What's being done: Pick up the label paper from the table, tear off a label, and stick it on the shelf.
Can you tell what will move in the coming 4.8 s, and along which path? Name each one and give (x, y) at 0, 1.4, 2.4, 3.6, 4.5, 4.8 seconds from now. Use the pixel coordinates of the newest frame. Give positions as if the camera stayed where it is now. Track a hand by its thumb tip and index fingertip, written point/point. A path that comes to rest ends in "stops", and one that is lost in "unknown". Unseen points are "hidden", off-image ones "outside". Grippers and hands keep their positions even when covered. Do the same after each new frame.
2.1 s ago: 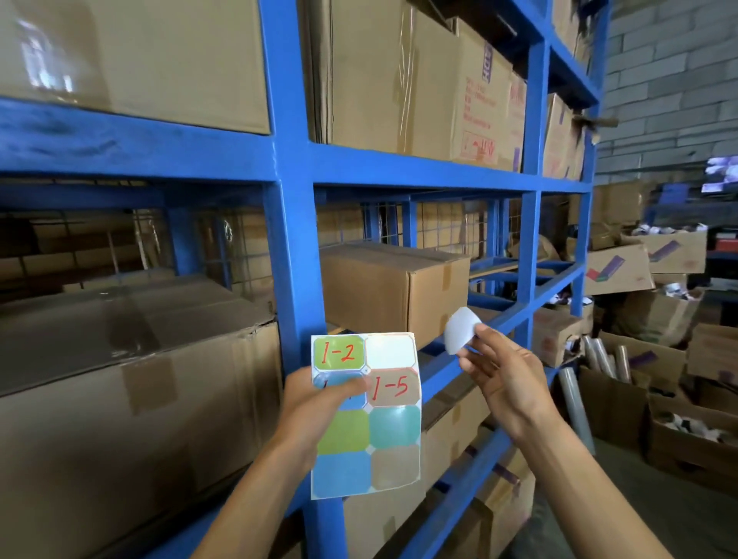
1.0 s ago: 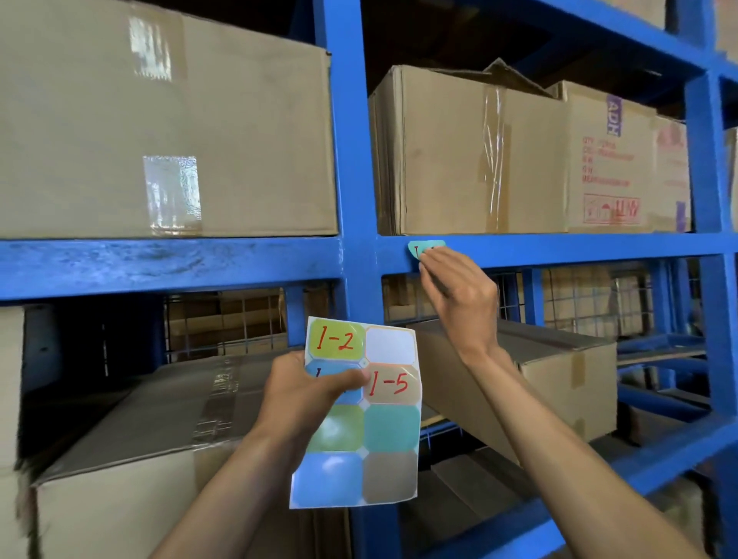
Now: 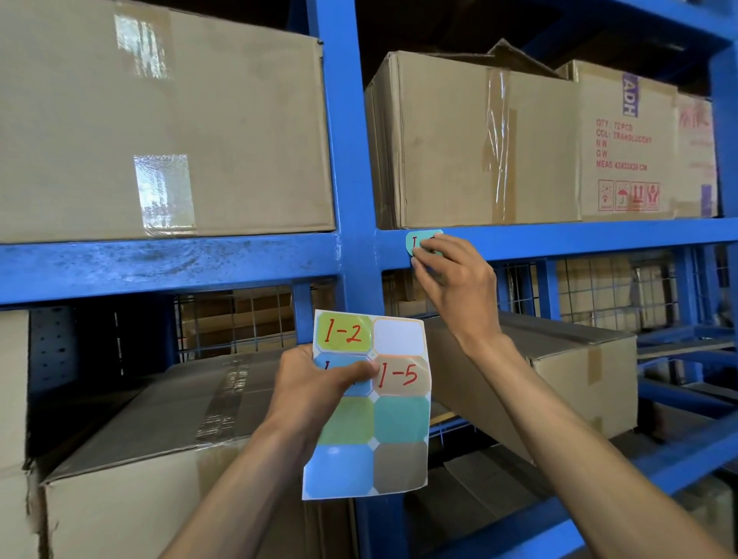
multicolored label sheet: (369, 405) (386, 454) outside outside outside outside
tan label marked 1-5: (402, 375) (411, 414) outside outside outside outside
blue label marked 1-4: (343, 370) (352, 425) outside outside outside outside
green label marked 1-2: (345, 333) (346, 383) (357, 556) outside outside outside
left hand: (379, 367)/(362, 354) (389, 415)/(379, 403) outside outside outside outside
right hand: (420, 261)/(421, 252) (421, 413)/(424, 381) outside outside outside outside

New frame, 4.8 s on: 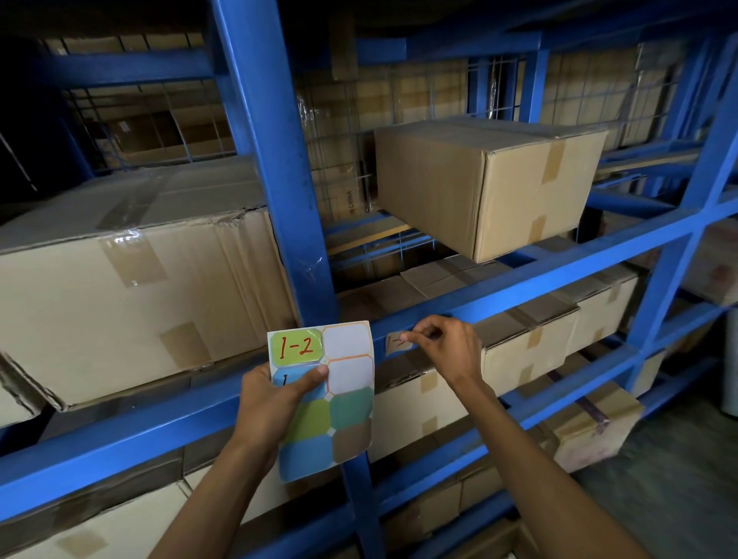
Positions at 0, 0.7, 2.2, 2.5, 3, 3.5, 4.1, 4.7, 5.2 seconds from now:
multicolored label sheet: (325, 399) (320, 404) (310, 402) (309, 402) (308, 396) (305, 394) (296, 397) stops
blue label marked 1-4: (297, 380) (291, 384) (282, 384) (281, 383) (281, 378) (277, 376) (267, 378) stops
green label marked 1-2: (296, 347) (290, 350) (282, 350) (280, 349) (279, 344) (276, 341) (266, 343) stops
left hand: (324, 369)/(314, 363) (317, 374)/(307, 367) (307, 369)/(296, 364) (309, 368)/(296, 362) (308, 363)/(297, 356) (304, 360)/(292, 353) (294, 364)/(284, 356) stops
right hand: (402, 335)/(413, 336) (379, 353)/(401, 349) (377, 357)/(384, 360) (375, 357)/(382, 360) (375, 360)/(381, 356) (376, 358)/(383, 354) (374, 343)/(384, 346) (368, 357)/(394, 350) (365, 355)/(401, 352)

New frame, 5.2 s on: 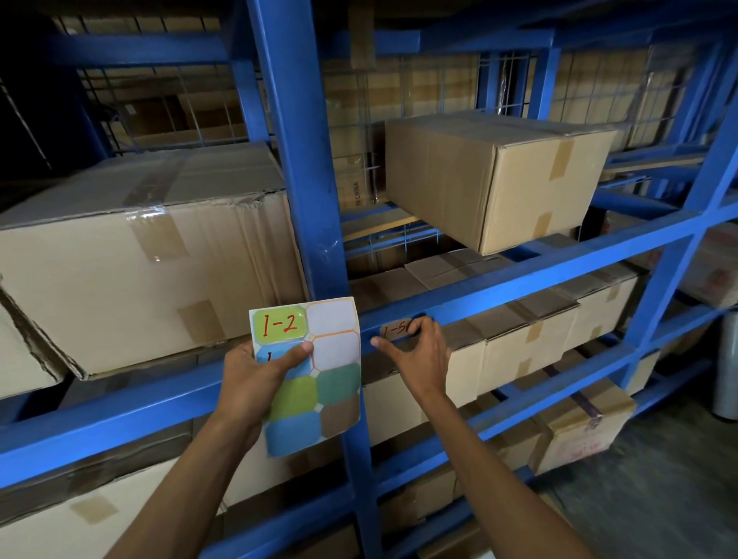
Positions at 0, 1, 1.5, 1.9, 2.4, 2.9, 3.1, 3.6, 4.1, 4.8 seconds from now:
multicolored label sheet: (310, 376) (149, 420) (24, 514) outside outside outside outside outside outside outside
blue label marked 1-4: (283, 358) (31, 438) outside outside outside outside outside outside outside outside
green label marked 1-2: (280, 324) (123, 368) (22, 439) outside outside outside outside outside outside outside
left hand: (309, 346)/(300, 339) (112, 377)/(153, 387) (10, 448)/(47, 451) outside outside outside outside outside outside outside
right hand: (373, 338)/(407, 337) (128, 410)/(168, 367) (8, 509)/(16, 500) outside (67, 455)/(70, 451) (77, 445)/(81, 442) (78, 443)/(78, 442) (81, 441)/(84, 440) (75, 432)/(119, 431) (55, 463)/(106, 451)

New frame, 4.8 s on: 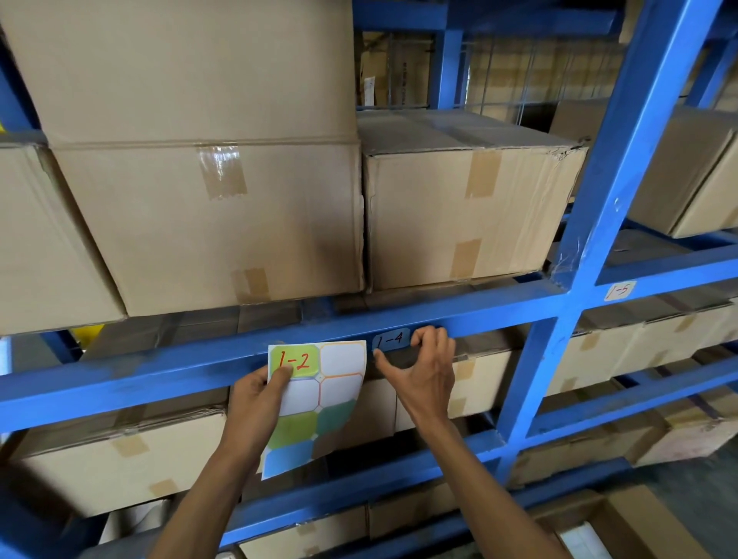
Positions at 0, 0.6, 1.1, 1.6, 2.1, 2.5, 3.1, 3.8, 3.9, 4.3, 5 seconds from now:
multicolored label sheet: (314, 407) (315, 407) (330, 407) (345, 382) (359, 341) (339, 301) (325, 202) (317, 138) (310, 138) (307, 134) (298, 137)
green label marked 1-2: (295, 361) (295, 359) (306, 355) (324, 324) (341, 279) (345, 247) (353, 26) outside outside stops
left hand: (286, 363)/(304, 370) (286, 363)/(304, 371) (298, 362)/(316, 370) (313, 329)/(332, 331) (335, 294)/(353, 288) (329, 266)/(349, 258) (280, 124)/(303, 131) (272, 50)/(291, 55) (267, 50)/(288, 55) (261, 46)/(283, 52) (250, 44)/(274, 50)
right hand: (378, 351)/(414, 348) (385, 328)/(424, 351) (406, 353)/(427, 347) (355, 319)/(366, 310) (353, 282)/(362, 273) (351, 231)/(358, 236) outside outside outside outside outside

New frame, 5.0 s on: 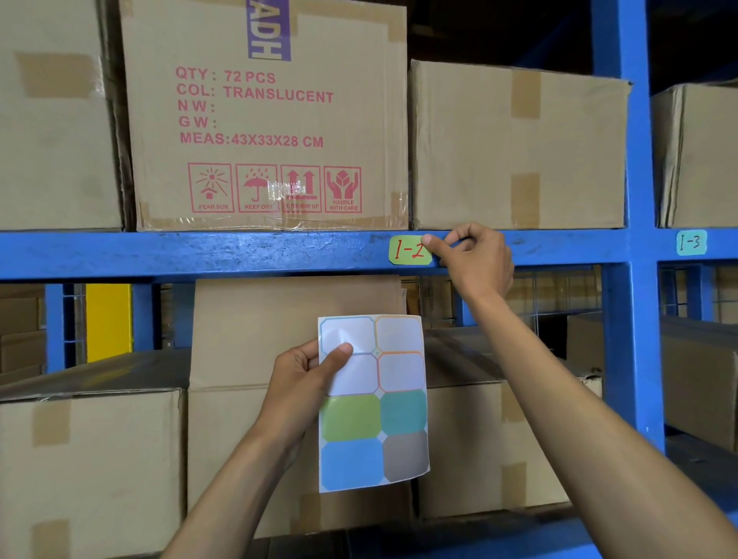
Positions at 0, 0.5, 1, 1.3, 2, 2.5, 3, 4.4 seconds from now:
multicolored label sheet: (372, 401) (373, 401) (372, 401) (377, 404) (463, 417) outside hidden hidden
left hand: (348, 348)/(360, 347) (348, 350)/(360, 349) (349, 348)/(361, 350) (354, 351)/(366, 350) (432, 354)/(442, 358) outside unknown
right hand: (423, 232)/(445, 248) (404, 256)/(444, 243) (389, 231)/(444, 244) (418, 226)/(448, 245) (511, 361)/(496, 351) outside unknown

